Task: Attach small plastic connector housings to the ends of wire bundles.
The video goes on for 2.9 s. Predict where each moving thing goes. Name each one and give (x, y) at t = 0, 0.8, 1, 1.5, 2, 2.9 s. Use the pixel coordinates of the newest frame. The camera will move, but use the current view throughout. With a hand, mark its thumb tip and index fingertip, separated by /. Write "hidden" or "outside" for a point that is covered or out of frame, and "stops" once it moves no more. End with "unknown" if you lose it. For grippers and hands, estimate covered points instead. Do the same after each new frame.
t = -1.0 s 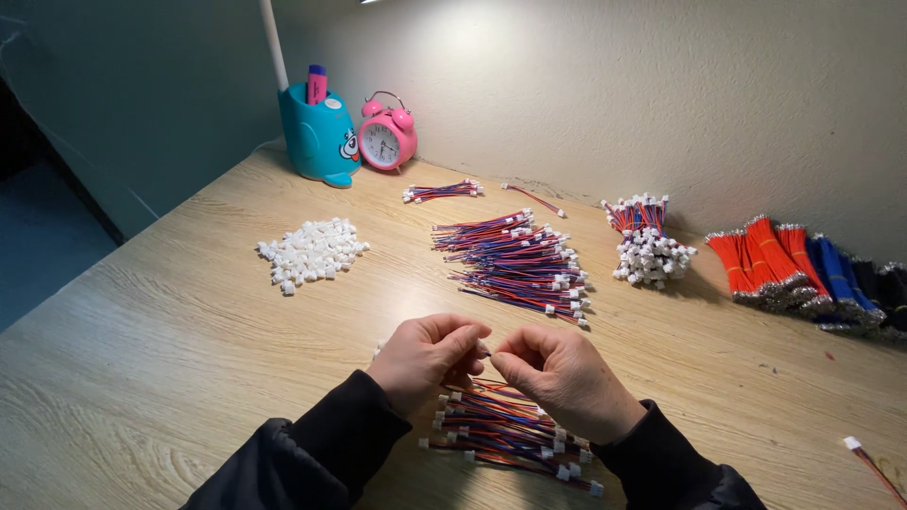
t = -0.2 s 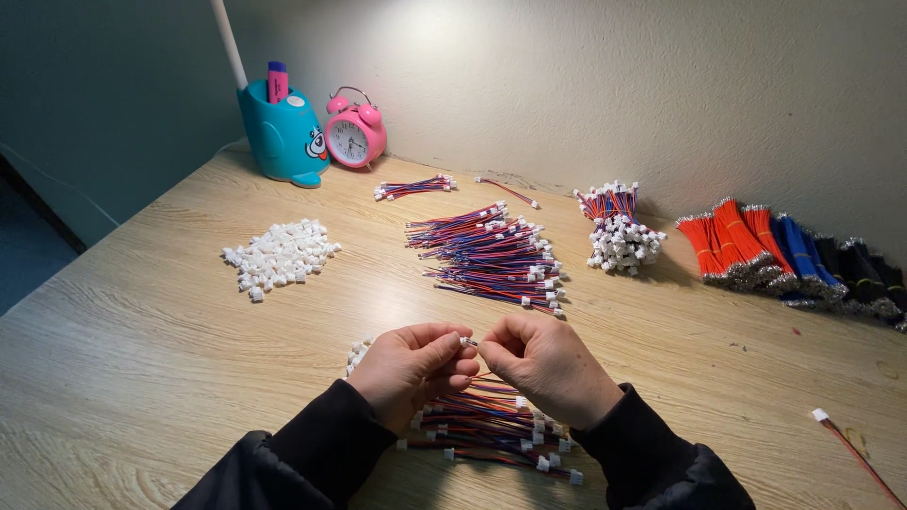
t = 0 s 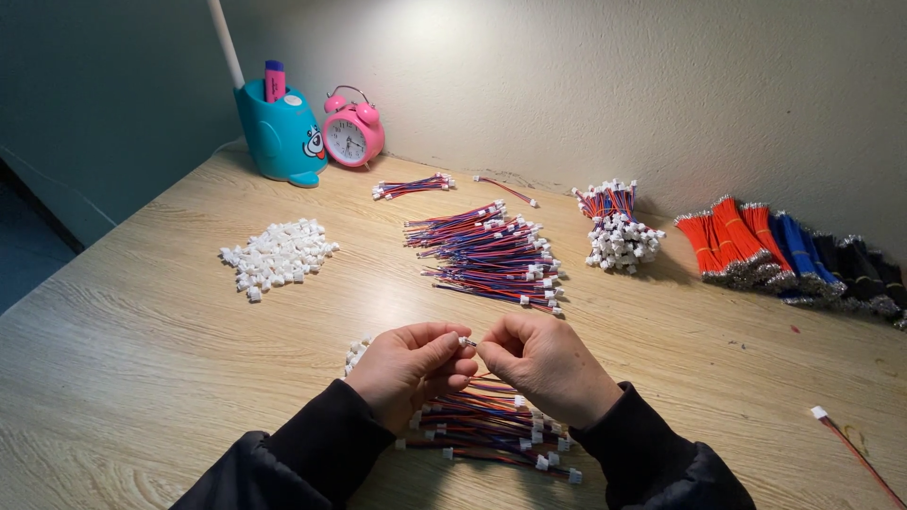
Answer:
left hand: (459, 338)/(467, 335) (465, 343)/(471, 342) (468, 344)/(473, 344) (454, 331)/(453, 328) (453, 336)/(450, 316) (455, 337)/(451, 317)
right hand: (482, 347)/(488, 362) (481, 349)/(485, 364) (478, 347)/(486, 363) (466, 351)/(466, 353) (478, 346)/(484, 352) (474, 346)/(485, 355)

